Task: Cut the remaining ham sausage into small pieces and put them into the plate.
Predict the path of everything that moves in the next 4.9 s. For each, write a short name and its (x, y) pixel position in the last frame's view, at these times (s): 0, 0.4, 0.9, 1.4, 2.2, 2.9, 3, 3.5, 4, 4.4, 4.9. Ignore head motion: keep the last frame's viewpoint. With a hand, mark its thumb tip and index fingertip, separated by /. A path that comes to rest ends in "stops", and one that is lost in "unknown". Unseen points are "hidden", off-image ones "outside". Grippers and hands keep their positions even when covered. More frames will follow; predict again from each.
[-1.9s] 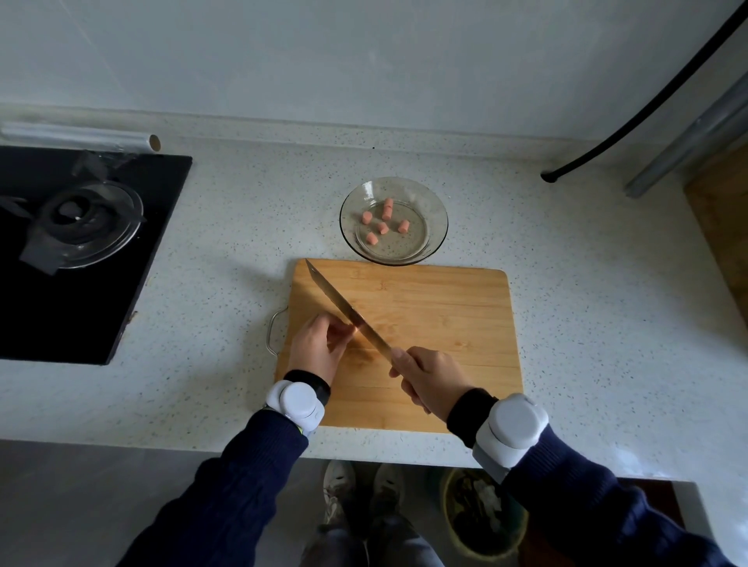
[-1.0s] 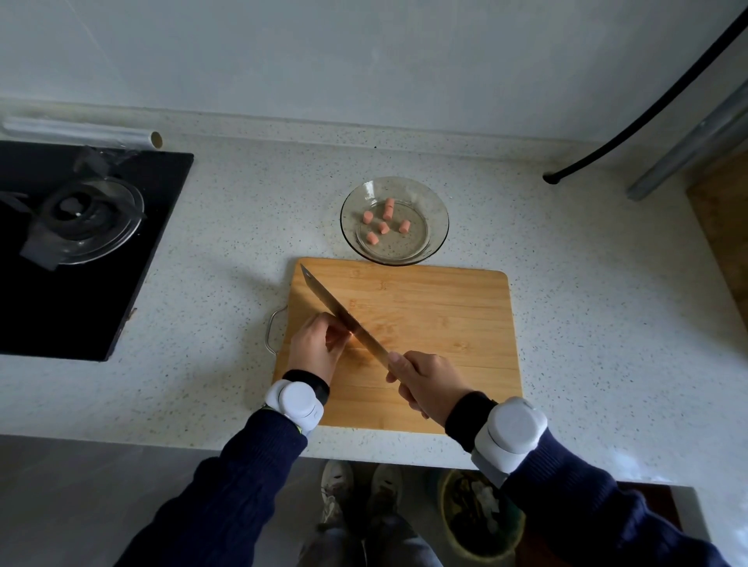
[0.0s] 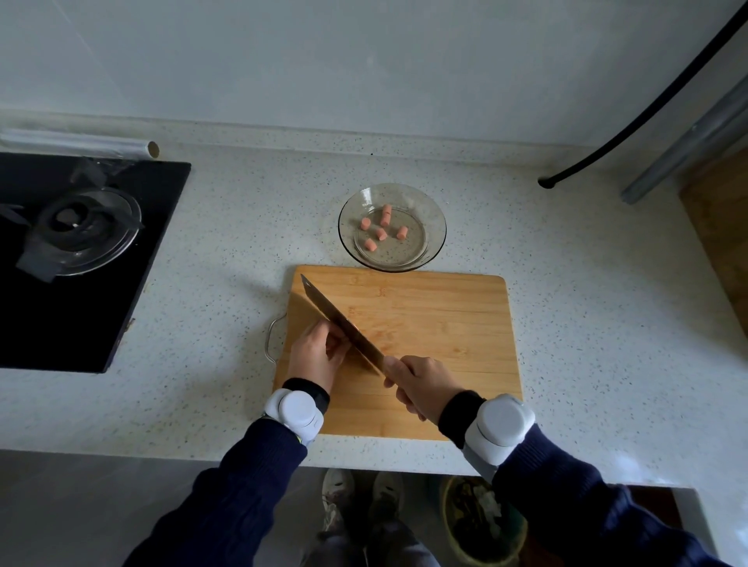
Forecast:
cleaver with wooden handle: (359, 340) (363, 329) (373, 309) (394, 261) (414, 251) (417, 269) (415, 270) (409, 286) (414, 280) (411, 286) (408, 292)
small ham sausage piece: (359, 320) (363, 309) (369, 294) (392, 251) (404, 243) (409, 248) (409, 249) stops
left hand: (349, 340)/(341, 338) (351, 327)/(343, 325) (357, 312)/(352, 301) (367, 255)/(367, 257) (350, 221)/(351, 219) (407, 241)/(392, 218) (403, 241)/(396, 230) (386, 233)/(393, 232) (403, 258)/(399, 250) (397, 235)/(402, 233) (384, 226)/(395, 229)
right hand: (384, 355)/(386, 387) (388, 349)/(387, 380) (399, 329)/(396, 359) (421, 290)/(419, 316) (431, 280)/(442, 297) (426, 292)/(443, 288) (427, 294)/(443, 291) (424, 307)/(437, 302) (429, 298)/(441, 296) (425, 305)/(438, 300) (423, 310)/(433, 303)

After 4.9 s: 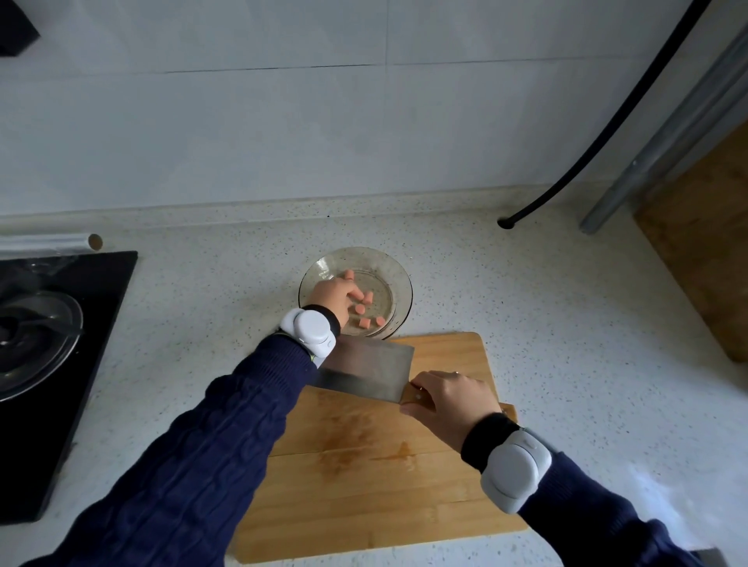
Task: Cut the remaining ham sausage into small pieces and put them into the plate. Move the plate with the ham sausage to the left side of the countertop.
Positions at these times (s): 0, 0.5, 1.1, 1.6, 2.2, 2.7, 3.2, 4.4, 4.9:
cleaver with wooden handle: (379, 371) (374, 399) (375, 405) stops
clear glass plate: (355, 293) (355, 293) (355, 293) (355, 293) (355, 293) (357, 297) (340, 294) (211, 260) (206, 255)
small ham sausage piece: (380, 320) (380, 320) (380, 320) (380, 320) (380, 320) (380, 322) (365, 318) (241, 279) (235, 276)
small ham sausage piece: (365, 323) (365, 323) (365, 323) (365, 323) (365, 323) (364, 322) (347, 319) (222, 282) (217, 279)
small ham sausage piece: (360, 309) (360, 309) (360, 309) (360, 309) (360, 309) (361, 309) (344, 305) (217, 270) (213, 267)
left hand: (346, 299)/(359, 298) (311, 317)/(329, 316) (309, 335)/(326, 335) (314, 338)/(330, 339) (305, 317)/(295, 313) (294, 305)/(298, 303) (278, 306)/(282, 300) (147, 277)/(157, 272) (141, 273)/(149, 268)
right hand: (396, 395)/(407, 380) (402, 427)/(406, 400) (408, 427)/(408, 403) (408, 435)/(409, 409) (415, 322)/(420, 318) (410, 302)/(412, 295) (397, 300)/(394, 291) (264, 262)/(264, 252) (258, 257)/(259, 250)

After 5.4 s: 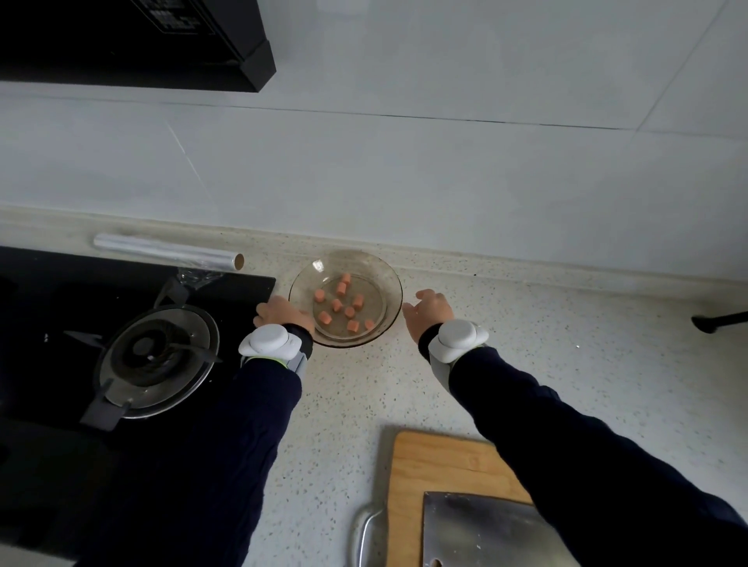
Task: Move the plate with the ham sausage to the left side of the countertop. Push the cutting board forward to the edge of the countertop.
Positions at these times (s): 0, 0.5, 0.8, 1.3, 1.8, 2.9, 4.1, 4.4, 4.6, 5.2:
cleaver with wooden handle: (520, 540) (520, 540) (520, 540) (520, 540) (520, 540) (527, 528) (541, 369) (541, 349) (543, 342) (535, 334)
wooden cutting board: (503, 524) (503, 524) (503, 524) (503, 524) (500, 528) (510, 540) (535, 399) (537, 378) (540, 372) (537, 362)
left hand: (299, 311)/(279, 310) (335, 350)/(324, 334) (348, 408)/(349, 389) (358, 515)/(364, 530) (367, 535)/(353, 548) (358, 542)/(352, 547) (398, 377)/(394, 377) (407, 359)/(405, 359) (411, 350)/(407, 346) (412, 344)/(410, 336)
right hand: (406, 302)/(416, 296) (500, 354)/(494, 350) (567, 414)/(563, 402) (723, 565)/(730, 541) outside outside (687, 404)/(687, 418) (675, 373)/(678, 393) (673, 368)/(675, 384) (658, 349)/(672, 368)

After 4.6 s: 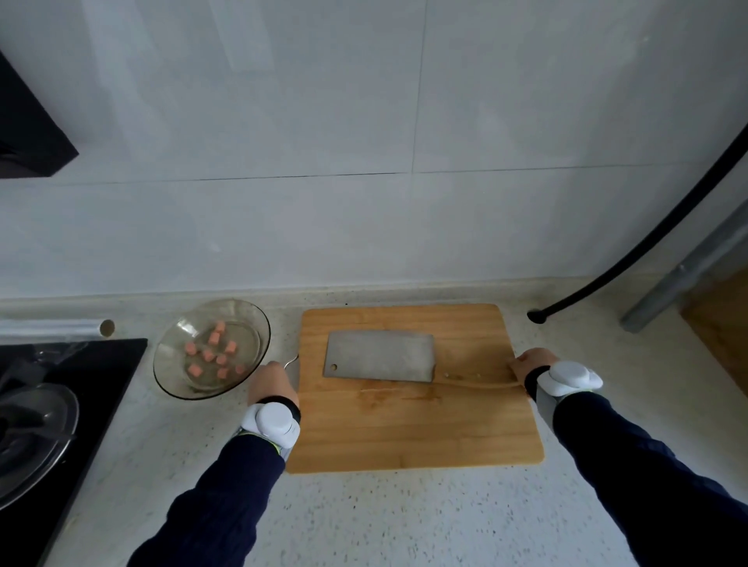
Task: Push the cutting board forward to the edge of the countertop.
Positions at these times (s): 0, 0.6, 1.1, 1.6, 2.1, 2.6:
cleaver with wooden handle: (408, 357) (402, 349) (399, 347) (397, 346) (398, 346) (391, 355)
wooden cutting board: (410, 385) (405, 375) (401, 372) stops
left hand: (277, 388)/(276, 384) (279, 381)/(280, 374) (277, 378)/(281, 373) (273, 367)/(282, 366) stops
right hand: (509, 360)/(515, 374) (500, 345)/(512, 360) (500, 348)/(508, 362) (487, 340)/(501, 357) (438, 365)/(432, 349) (434, 370)/(428, 354)

